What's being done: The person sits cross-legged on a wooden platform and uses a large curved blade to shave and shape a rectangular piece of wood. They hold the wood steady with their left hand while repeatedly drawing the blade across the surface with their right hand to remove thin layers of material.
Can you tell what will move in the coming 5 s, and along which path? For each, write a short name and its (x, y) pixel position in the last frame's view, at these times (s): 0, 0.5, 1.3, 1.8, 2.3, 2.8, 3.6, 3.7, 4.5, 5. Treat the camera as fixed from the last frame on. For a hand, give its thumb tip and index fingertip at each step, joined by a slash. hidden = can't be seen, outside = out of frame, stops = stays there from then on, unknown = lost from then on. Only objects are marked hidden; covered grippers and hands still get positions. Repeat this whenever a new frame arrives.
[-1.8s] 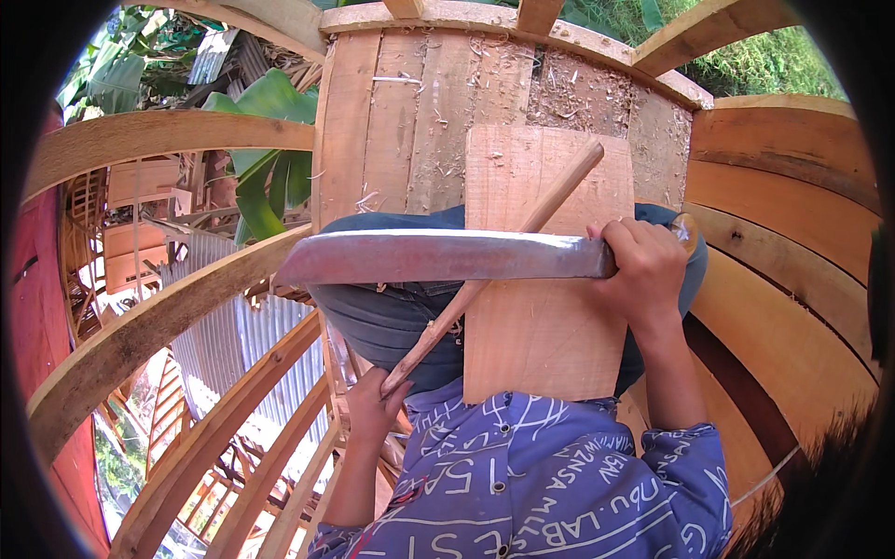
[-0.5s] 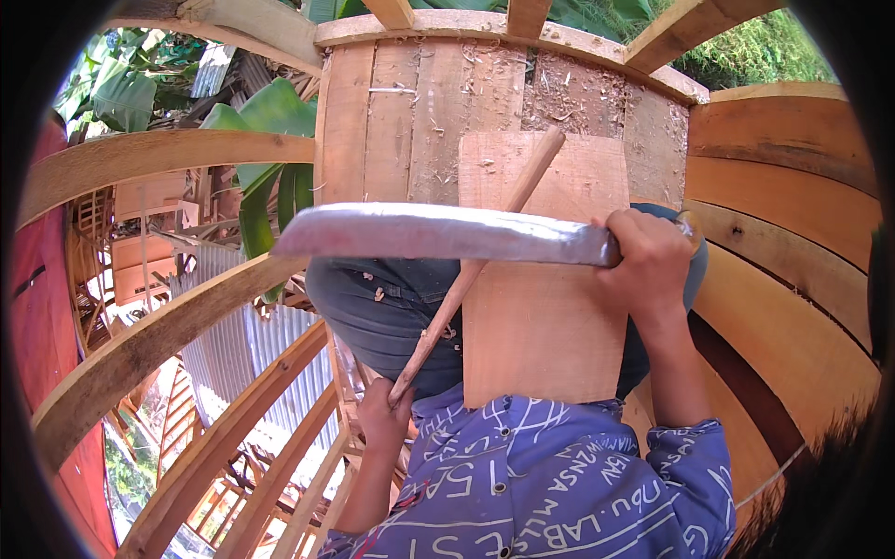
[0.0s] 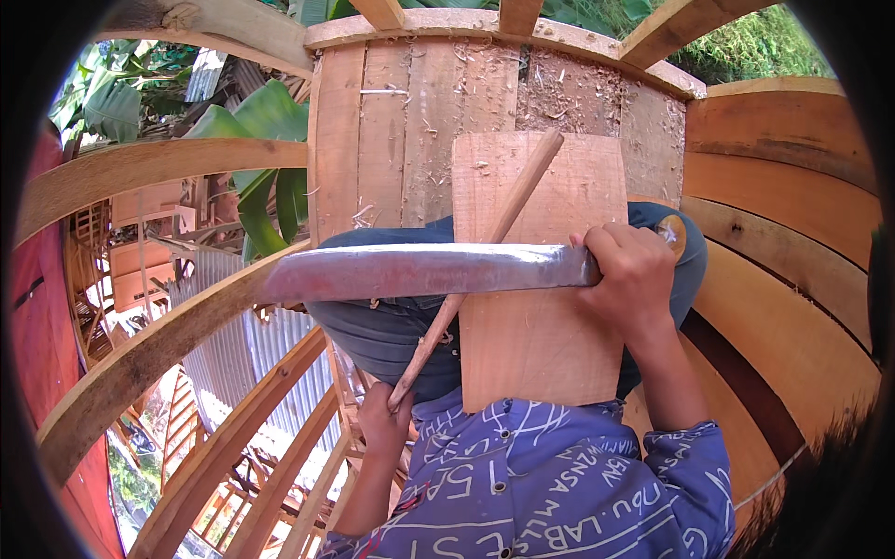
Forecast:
large curved steel machete: (461, 268) (465, 273) (500, 171) (479, 250) (617, 103) (492, 254) (661, 67) (617, 93) (614, 109) (480, 244)
long carved wooden stick: (473, 267) (472, 269) (469, 267) (469, 266) (479, 266) (485, 271) (501, 275) (500, 273) (474, 239) (498, 257)
left hand: (411, 395)/(394, 400) (410, 394)/(394, 400) (410, 394)/(392, 400) (411, 394)/(392, 399) (412, 393)/(393, 396) (415, 392)/(396, 388) (422, 388)/(402, 388) (421, 388)/(401, 389) (378, 384)/(366, 363) (378, 378)/(364, 357)
right hand: (598, 242)/(608, 245) (595, 249)/(605, 253) (642, 228)/(650, 224) (619, 252)/(626, 252) (690, 239)/(696, 242) (625, 251)/(636, 252) (727, 233)/(735, 239) (704, 238)/(712, 235) (669, 248)/(682, 265) (617, 267)/(627, 267)

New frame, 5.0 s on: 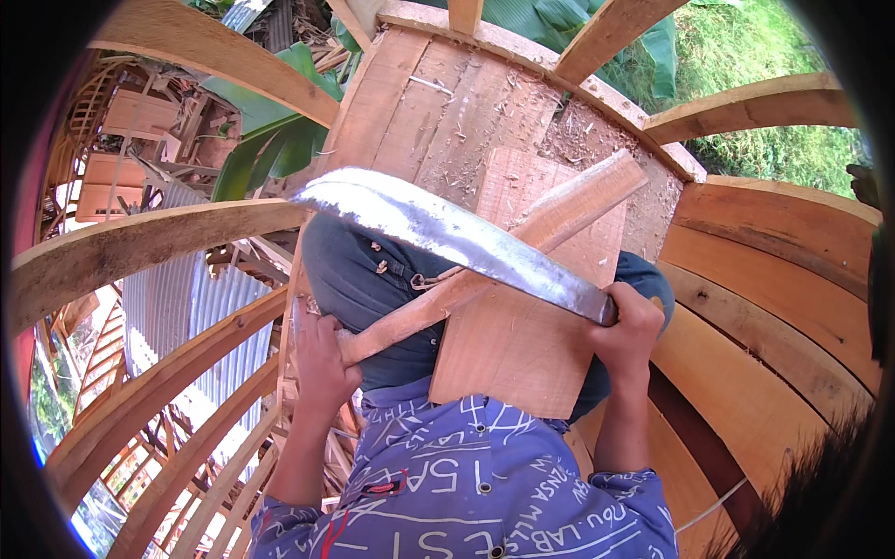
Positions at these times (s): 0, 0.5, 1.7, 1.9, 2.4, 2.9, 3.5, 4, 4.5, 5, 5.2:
large curved steel machete: (482, 247) (636, 143) (523, 198) (610, 158) (647, 153) (629, 149) (497, 199) (439, 291) (494, 215) (507, 206) (486, 287)
long carved wooden stick: (489, 266) (493, 268) (483, 258) (488, 258) (493, 265) (486, 249) (473, 236) (517, 206) (560, 206) (562, 215) (562, 215)
left hand: (341, 353)/(335, 326) (349, 356)/(338, 327) (344, 358)/(330, 332) (349, 356)/(334, 329) (347, 352)/(333, 326) (343, 347)/(329, 328) (346, 347)/(332, 324) (393, 386)/(393, 363) (418, 390)/(420, 367) (411, 373)/(414, 344) (401, 361)/(404, 329)
right hand: (600, 298)/(609, 300) (666, 257)/(677, 273) (629, 268)/(637, 268) (647, 270)/(655, 272) (667, 261)/(676, 275) (645, 257)/(655, 267) (573, 306)/(581, 305) (586, 325)/(604, 330) (642, 308)/(655, 314) (640, 315)/(655, 315) (624, 327)/(642, 333)

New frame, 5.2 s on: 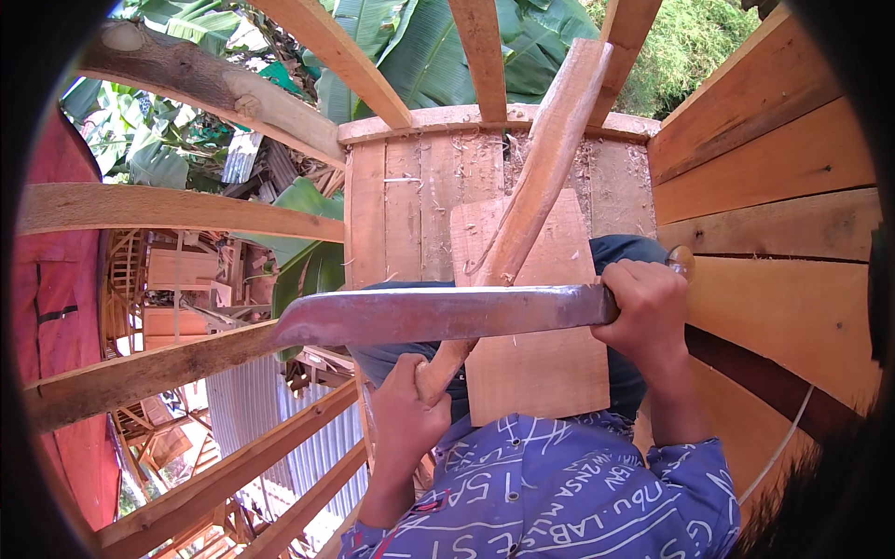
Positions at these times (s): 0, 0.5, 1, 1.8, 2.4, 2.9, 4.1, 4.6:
large curved steel machete: (468, 312) (476, 317) (515, 248) (492, 246) (460, 254) (446, 243) (433, 261) (445, 213)
long carved wooden stick: (516, 235) (543, 235) (494, 244) (487, 303) (492, 305) (483, 294) stops
left hand: (434, 390)/(427, 364) (444, 383)/(436, 356) (438, 416)/(433, 399) (420, 424)/(413, 409) (420, 427)/(413, 412) stops
right hand: (602, 298)/(617, 294) (616, 300)/(628, 295) (647, 252)/(654, 248) (597, 241)/(600, 240) (567, 243)/(570, 240) (556, 236)/(561, 234) (539, 238)/(542, 235) (551, 225)/(560, 228)

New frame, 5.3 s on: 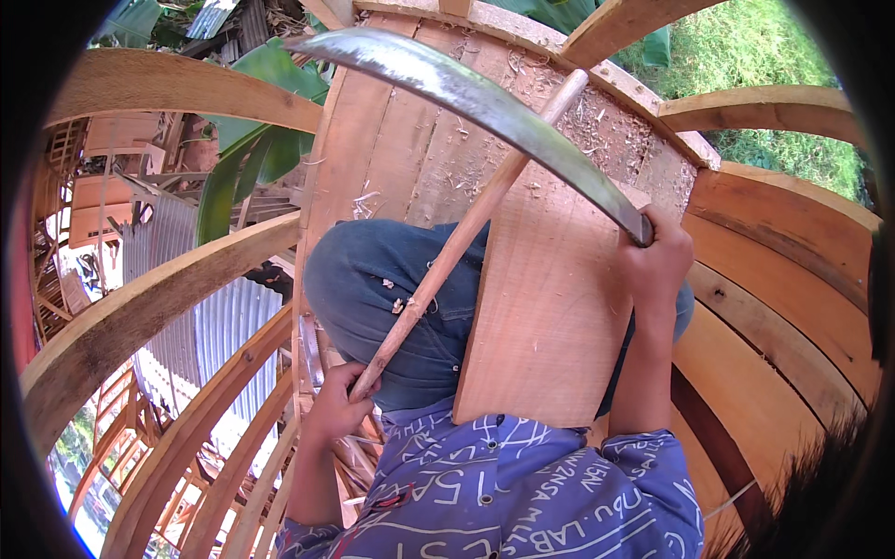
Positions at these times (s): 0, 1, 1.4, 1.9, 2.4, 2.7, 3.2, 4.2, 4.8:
large curved steel machete: (510, 120) (504, 83) (451, 195) (587, 98) (597, 100) (606, 90) (639, 98) (606, 162) (612, 161)
long carved wooden stick: (464, 235) (458, 229) (450, 232) (457, 214) (431, 219) (484, 215) (519, 216) (480, 245) (485, 266)
left hand: (368, 403)/(373, 389) (376, 394)/(370, 386) (375, 397)/(367, 388) (379, 390)/(374, 373) (386, 382)/(369, 376) (409, 371)/(383, 361) (394, 357)/(375, 343) (365, 391)/(358, 368) (365, 391)/(359, 365)
right hand: (631, 222)/(636, 220) (619, 168)/(628, 168) (596, 175)/(607, 178) (654, 214)/(662, 213) (643, 207)/(656, 210) (646, 204)/(659, 207) (658, 212)/(668, 221) (624, 292)/(617, 301) (608, 311)/(609, 318)

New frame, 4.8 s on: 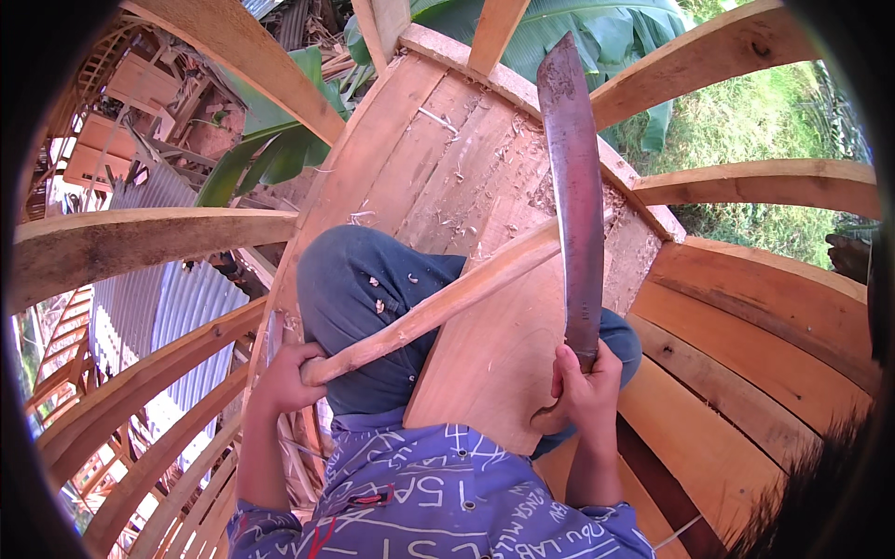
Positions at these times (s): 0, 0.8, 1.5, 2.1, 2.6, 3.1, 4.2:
large curved steel machete: (580, 217) (542, 225) (545, 228) (559, 222) (588, 218) (507, 244) (503, 246)
long carved wooden stick: (454, 298) (449, 282) (448, 276) (450, 271) (442, 266) (440, 267) (432, 261)
right hand: (561, 343)/(560, 352) (551, 360)/(553, 361) (545, 366)/(547, 363) (562, 364)/(561, 362) (558, 359)/(558, 355) (540, 377)/(542, 372) (536, 378)/(538, 366)

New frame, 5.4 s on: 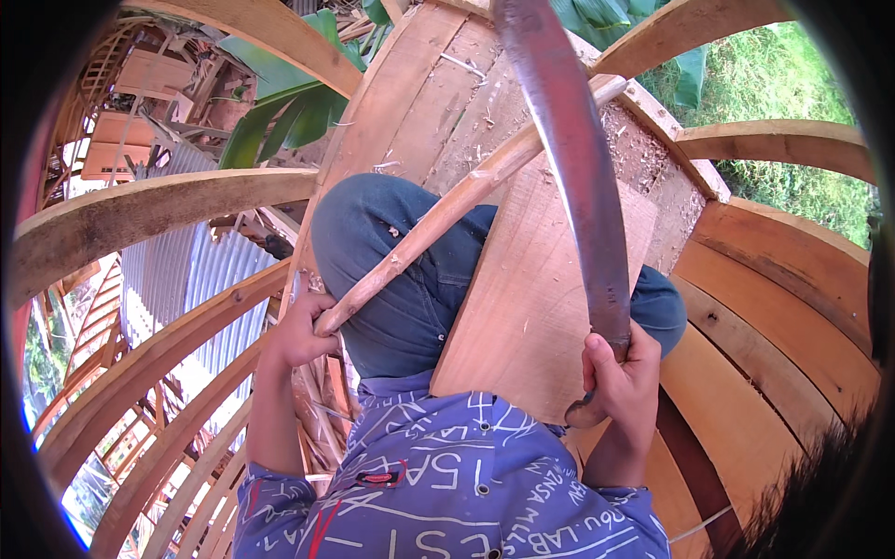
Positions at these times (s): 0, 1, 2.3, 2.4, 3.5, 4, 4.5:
large curved steel machete: (590, 182) (465, 241) (553, 146) (603, 128) (470, 175) (466, 171) (452, 185)
long carved wooden stick: (461, 200) (460, 197) (481, 233) (485, 233) (444, 197) stops
left hand: (333, 344)/(332, 328) (335, 341)/(337, 325) (356, 332)/(340, 324) (356, 331)/(340, 324) (339, 337)/(329, 328) stops
right hand: (579, 342)/(580, 334) (543, 370)/(556, 366) (661, 237)/(666, 253) (677, 236)/(682, 253) (596, 198)/(611, 213) (593, 218)/(603, 226) (584, 225)/(594, 232)

